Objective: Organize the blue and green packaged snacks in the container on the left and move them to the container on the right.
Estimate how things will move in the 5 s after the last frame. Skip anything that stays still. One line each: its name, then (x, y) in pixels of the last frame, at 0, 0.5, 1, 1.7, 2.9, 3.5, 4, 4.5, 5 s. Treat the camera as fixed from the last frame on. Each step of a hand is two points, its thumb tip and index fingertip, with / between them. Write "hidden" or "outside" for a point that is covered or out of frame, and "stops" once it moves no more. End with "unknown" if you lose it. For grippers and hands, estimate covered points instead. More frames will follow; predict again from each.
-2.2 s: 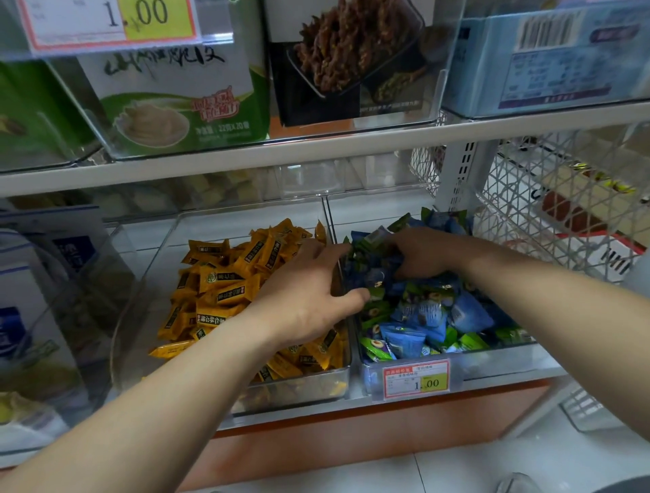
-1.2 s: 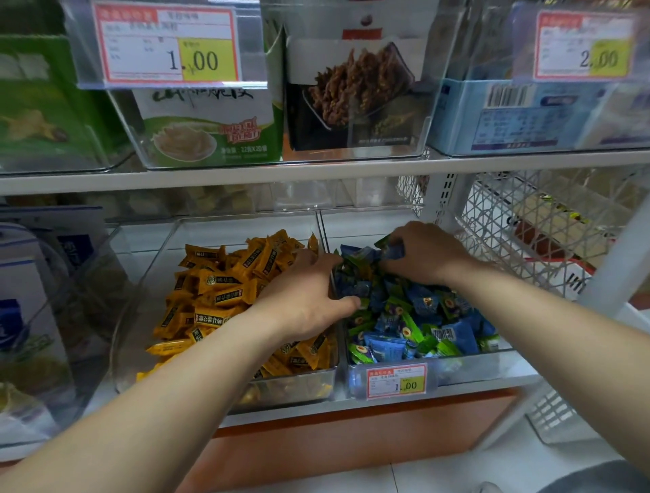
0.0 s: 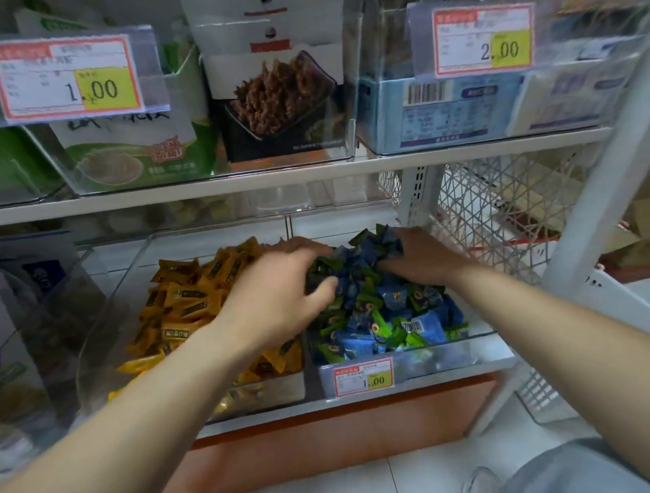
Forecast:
yellow snack packet: hidden hidden hidden hidden hidden hidden (383, 267) (418, 222) (417, 230)
left hand: (337, 275)/(329, 250) (362, 298)/(359, 282) (438, 279)/(423, 252) (429, 274)/(416, 256) (392, 255)/(392, 242) (397, 268)/(385, 271) (389, 242)/(392, 245) (383, 271)/(375, 253) (368, 251)/(345, 256)
right hand: (375, 266)/(385, 239) (382, 254)/(368, 240) (443, 239)/(436, 219) (443, 235)/(435, 217) (429, 233)/(418, 207) (400, 274)/(394, 272) (407, 251)/(395, 234) (423, 225)/(415, 213) (418, 230)/(413, 218)

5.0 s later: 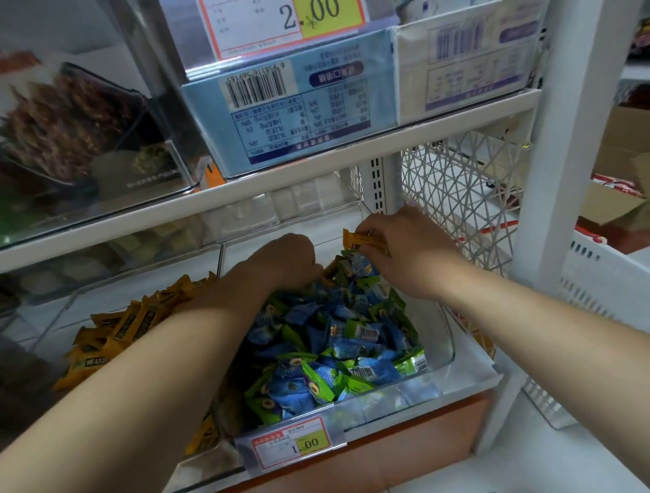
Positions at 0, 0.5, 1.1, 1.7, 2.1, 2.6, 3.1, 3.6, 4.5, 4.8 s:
yellow snack packet: (362, 241) (362, 243) (371, 247) (352, 214) (326, 247) (335, 264) (312, 298) (307, 301) (152, 309) hidden
yellow snack packet: (330, 268) (326, 280) (306, 259) (278, 229) (289, 266) (291, 262) (279, 258) (230, 260) (87, 323) hidden
yellow snack packet: hidden hidden hidden (295, 338) (295, 338) (295, 338) (295, 338) (256, 339) hidden hidden
left hand: (321, 269)/(296, 278) (329, 302)/(341, 253) (334, 296)/(325, 281) (325, 242)/(313, 230) (335, 277)/(331, 266) (318, 277)/(309, 271) (300, 262)/(280, 248) (254, 263)/(247, 253) (120, 370)/(121, 322) (158, 333)/(151, 285)
right hand: (358, 244)/(353, 229) (358, 247)/(352, 232) (364, 252)/(359, 235) (350, 216)/(352, 215) (320, 253)/(324, 245) (331, 265)/(344, 273) (306, 309)/(302, 301) (286, 330)/(304, 311) (154, 298)/(157, 269) (253, 291)/(248, 271)

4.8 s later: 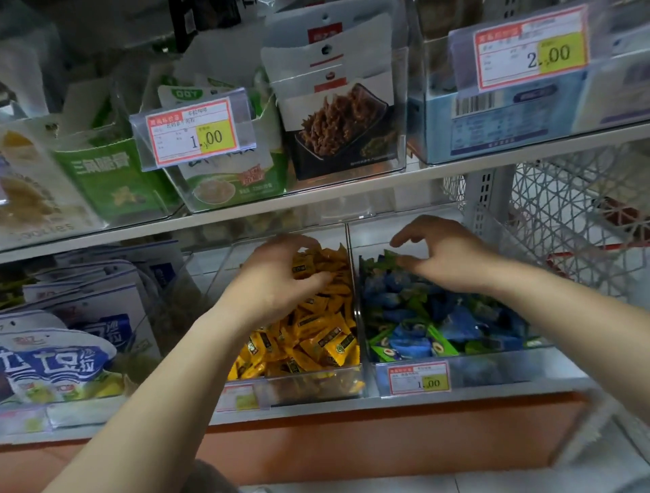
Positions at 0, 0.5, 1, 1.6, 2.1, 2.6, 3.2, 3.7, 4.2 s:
yellow snack packet: hidden hidden hidden (494, 292) (491, 290) (492, 253) (511, 218) (498, 228) (412, 238)
yellow snack packet: hidden hidden hidden hidden (407, 250) (407, 250) hidden hidden (383, 275)
left hand: (333, 274)/(321, 241) (508, 286)/(487, 256) (500, 309)/(482, 283) (424, 271)/(416, 261) (492, 307)/(480, 287) (498, 271)/(486, 253) (442, 237)/(440, 234) (417, 260)/(408, 253) (407, 213)/(402, 231)
right hand: (394, 258)/(387, 243) (516, 255)/(514, 228) (519, 251)/(509, 228) (518, 252)/(509, 225) (520, 251)/(511, 224) (515, 253)/(509, 230) (495, 225)/(487, 201) (481, 237)/(474, 204) (388, 249)/(383, 241)

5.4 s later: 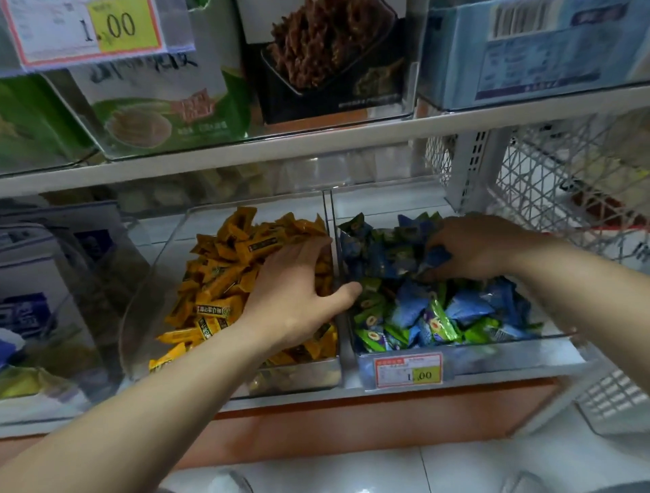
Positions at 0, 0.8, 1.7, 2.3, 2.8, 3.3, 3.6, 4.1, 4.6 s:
yellow snack packet: hidden hidden (382, 292) (320, 226) (325, 246) (326, 242) stops
left hand: (361, 282)/(335, 242) (357, 283)/(338, 238) (359, 285)/(334, 236) (325, 230)/(324, 219) (326, 248)/(330, 238) (325, 243)/(327, 231) stops
right hand: (420, 281)/(426, 260) (383, 255)/(383, 233) (378, 305)/(377, 296) (356, 217)/(354, 228) (375, 311)/(376, 279) (375, 263)/(372, 251) (389, 247)/(382, 253) (393, 274)/(375, 269) (409, 271)/(410, 280)

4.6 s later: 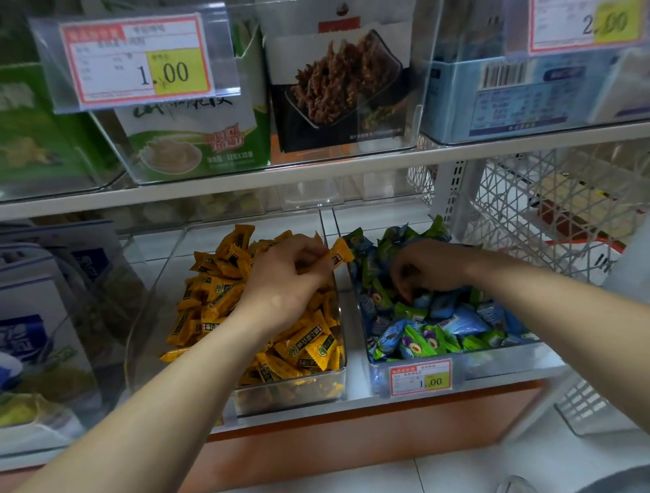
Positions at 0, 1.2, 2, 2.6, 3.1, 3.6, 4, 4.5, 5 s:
left hand: (330, 257)/(330, 247) (370, 293)/(334, 245) (369, 294)/(335, 245) (368, 294)/(336, 246) (376, 269)/(355, 230) (308, 234)/(299, 212) (476, 268)/(459, 251) (453, 294)/(447, 276) (507, 292)/(480, 265)
right hand: (404, 284)/(405, 293) (362, 326)/(352, 295) (375, 273)/(369, 264) (391, 329)/(385, 318) (380, 247)/(378, 237) (427, 245)/(425, 237) (503, 247)/(505, 224) (506, 241)/(494, 231) (506, 241)/(496, 226)

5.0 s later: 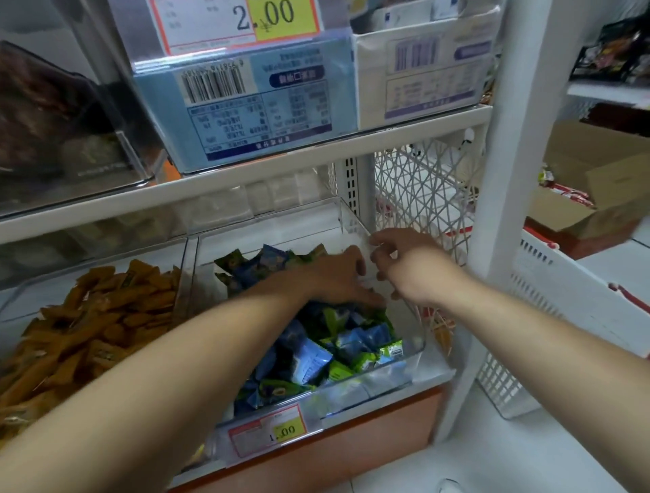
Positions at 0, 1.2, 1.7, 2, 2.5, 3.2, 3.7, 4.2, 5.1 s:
yellow snack packet: hidden hidden hidden (344, 299) (361, 322) (349, 301) (229, 260) hidden hidden
left hand: (386, 302)/(366, 274) (354, 291)/(354, 286) (323, 324)/(334, 294) (336, 311)/(338, 294) (319, 293)/(318, 299) (360, 299)/(349, 293) (247, 247)/(224, 253) (229, 350)/(217, 300) (218, 349)/(225, 326)
right hand: (374, 249)/(370, 233) (371, 248)/(364, 238) (371, 249)/(362, 238) (370, 251)/(363, 238) (355, 254)/(343, 235) (363, 250)/(358, 229) (281, 279)/(284, 276) (302, 336)/(313, 320) (265, 274)/(281, 260)

